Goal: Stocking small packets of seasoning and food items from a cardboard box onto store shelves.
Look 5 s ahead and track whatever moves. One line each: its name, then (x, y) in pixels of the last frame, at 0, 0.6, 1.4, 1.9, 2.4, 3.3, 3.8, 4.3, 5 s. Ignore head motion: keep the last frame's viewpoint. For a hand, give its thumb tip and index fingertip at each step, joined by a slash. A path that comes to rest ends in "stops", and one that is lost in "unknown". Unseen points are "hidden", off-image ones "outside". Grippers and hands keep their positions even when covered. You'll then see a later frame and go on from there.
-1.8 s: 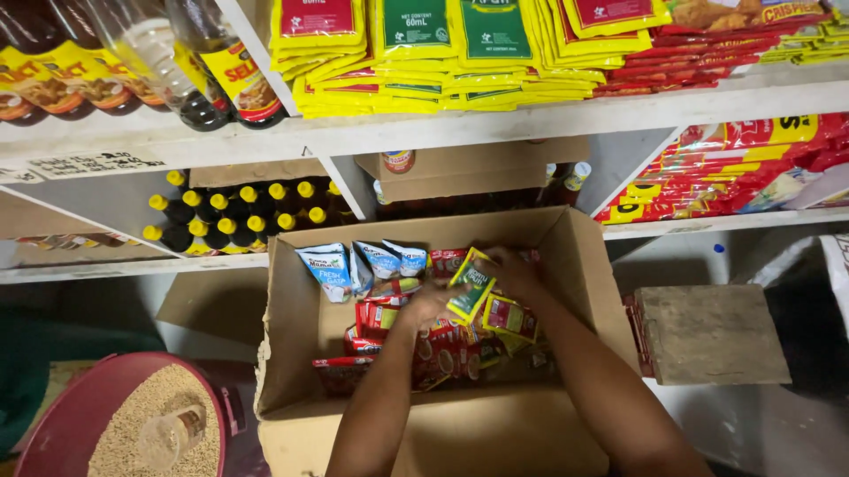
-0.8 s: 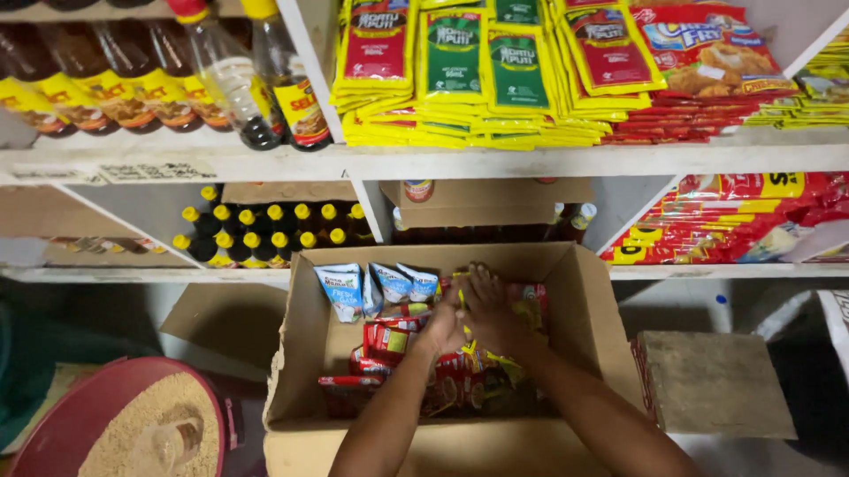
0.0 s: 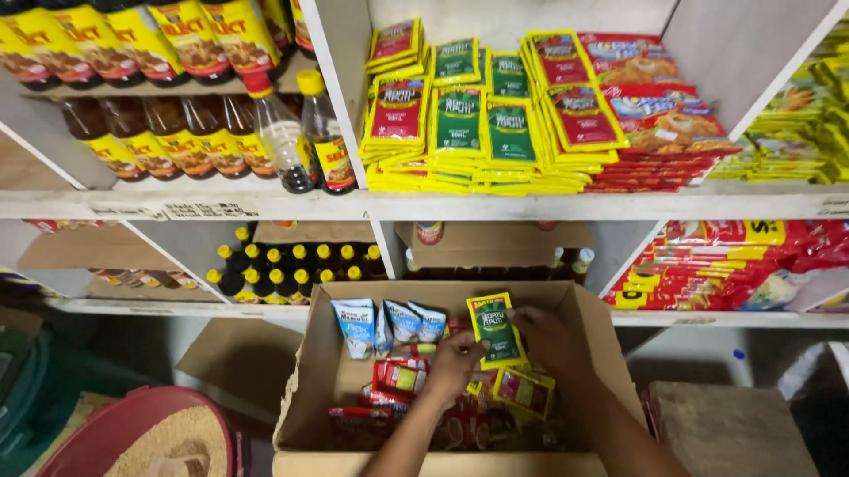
green Datu Puti sachet: (496, 330) (520, 223) (501, 48) (493, 67) (478, 61) (496, 62) (507, 54) stops
left hand: (487, 344)/(492, 344) (501, 237)/(504, 236) (473, 53)/(474, 49) (466, 55)/(468, 56) (459, 47)/(462, 38) (471, 86)/(465, 88) (512, 67)/(510, 50) (478, 330)/(472, 338) (456, 357)/(455, 350)
right hand: (509, 318)/(504, 321) (544, 202)/(534, 213) (523, 26)/(528, 29) (502, 76)/(505, 68) (499, 74)/(501, 69) (494, 79)/(515, 74) (521, 56)/(514, 52) (490, 335)/(484, 332) (513, 367)/(515, 367)

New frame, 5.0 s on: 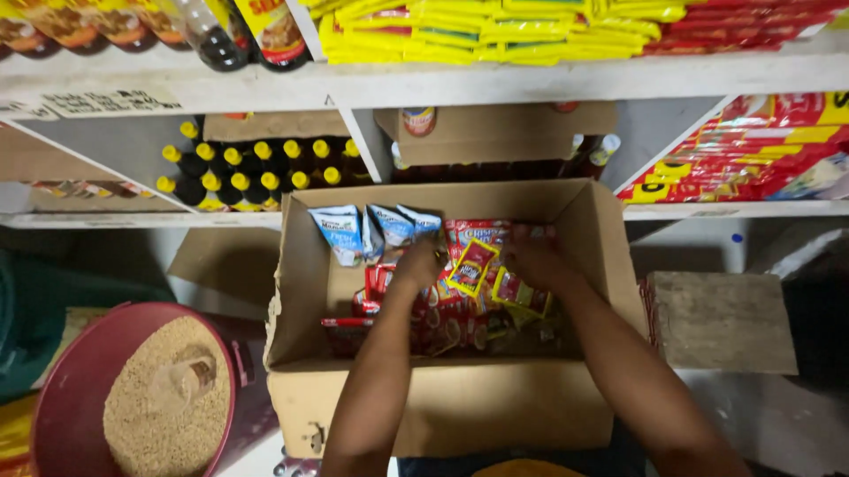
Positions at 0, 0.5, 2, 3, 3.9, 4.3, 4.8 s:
green Datu Puti sachet: (496, 327) (487, 309) (498, 226) hidden (482, 232) (520, 158) outside
left hand: (447, 259)/(446, 250) (466, 312)/(471, 303) (501, 249)/(498, 247) (459, 222)/(489, 219) (473, 240)/(481, 231) (489, 179)/(503, 180) outside
right hand: (507, 265)/(510, 264) (487, 304)/(484, 299) (501, 212)/(506, 213) (462, 264)/(469, 214) (504, 237)/(498, 225) (561, 144)/(557, 134) outside

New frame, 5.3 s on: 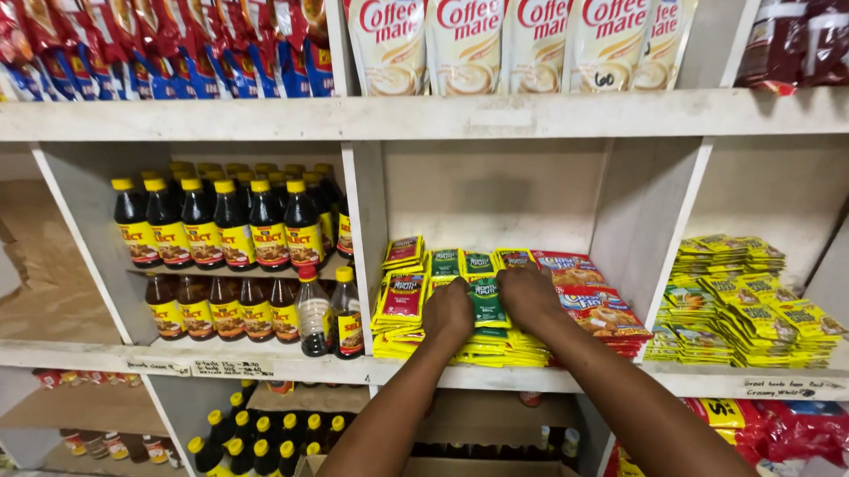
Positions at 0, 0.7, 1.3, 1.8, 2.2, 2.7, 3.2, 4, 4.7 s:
green Datu Puti sachet: (487, 301) (486, 309) (479, 323) stops
left hand: (463, 296)/(464, 290) (473, 294)/(473, 289) outside outside outside outside outside outside outside
right hand: (504, 288)/(506, 289) (489, 299)/(488, 286) outside outside outside outside outside outside outside

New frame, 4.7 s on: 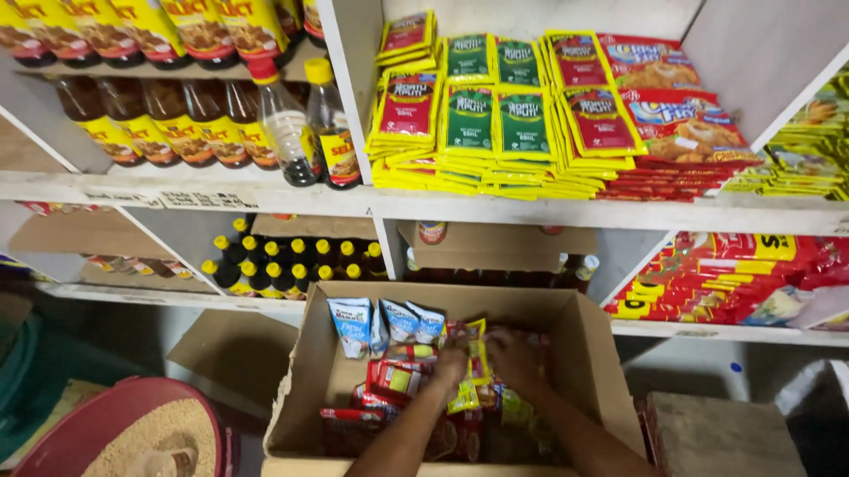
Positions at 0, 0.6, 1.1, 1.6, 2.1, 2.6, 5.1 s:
red Datu Puti sachet: (475, 351) (480, 346) (479, 339) (456, 241) (394, 97) (392, 97) (379, 96)
left hand: (462, 334)/(473, 335) (477, 345)/(492, 341) (474, 356)/(476, 341) (436, 277)/(437, 287) (354, 129)/(367, 147) (347, 121)/(360, 141) (401, 142)/(396, 138)
right hand: (484, 344)/(481, 342) (493, 330)/(498, 314) (499, 311)/(491, 315) (480, 208)/(473, 218) (417, 58)/(420, 83) (415, 67)/(428, 80) (446, 395)/(443, 391)

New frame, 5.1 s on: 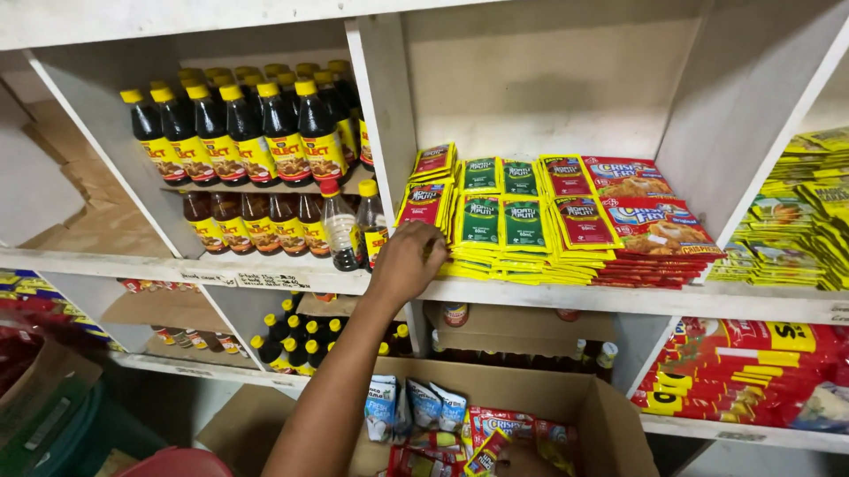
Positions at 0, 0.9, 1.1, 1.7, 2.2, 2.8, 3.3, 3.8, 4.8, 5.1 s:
red Crispy Fry packet: hidden (495, 407) (495, 407) (495, 407) (495, 407) (488, 433) (485, 446) (487, 451) outside outside
left hand: (441, 244)/(437, 240) (496, 402)/(497, 397) (468, 426)/(471, 413) (459, 433)/(463, 427) (472, 469)/(473, 456) outside/(472, 472) (465, 443)/(467, 431) (471, 453)/(465, 436) (463, 417)/(459, 430) (479, 416)/(489, 429)
right hand: outside (490, 417)/(491, 412) (511, 436)/(511, 434) (520, 465)/(506, 427) outside outside/(481, 471) (519, 454)/(511, 441) (501, 445)/(499, 439) (496, 412)/(495, 407) (484, 448)/(479, 429)

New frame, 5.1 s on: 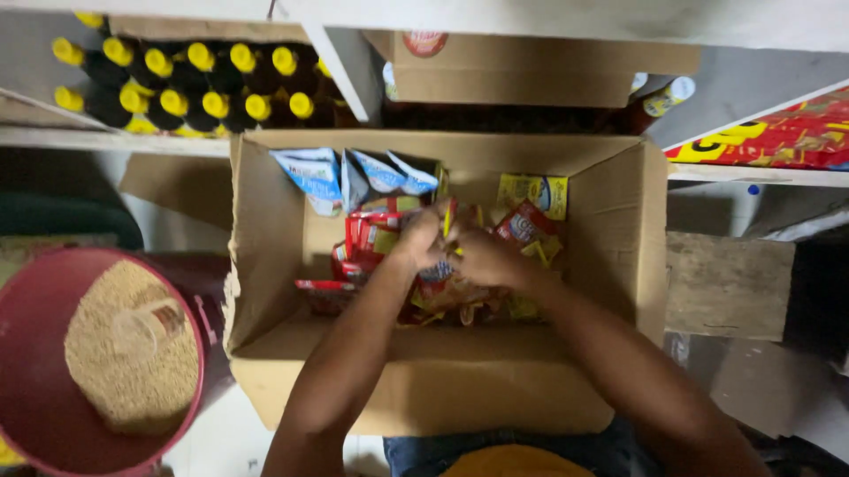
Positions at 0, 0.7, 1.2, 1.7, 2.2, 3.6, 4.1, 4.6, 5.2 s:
red Datu Puti sachet: (450, 223) (470, 221) (467, 234) (461, 250) (459, 235) (458, 240) (457, 197) outside outside
left hand: (446, 203)/(459, 218) (464, 207)/(469, 198) (475, 246)/(479, 216) (474, 274)/(481, 253) (471, 263)/(467, 229) (456, 272)/(459, 252) (432, 242)/(428, 263) outside outside
right hand: (451, 242)/(446, 219) (486, 176)/(488, 169) (463, 198)/(462, 196) (446, 209)/(464, 211) (460, 199)/(463, 208) (472, 211)/(463, 220) (485, 150)/(468, 162) outside outside

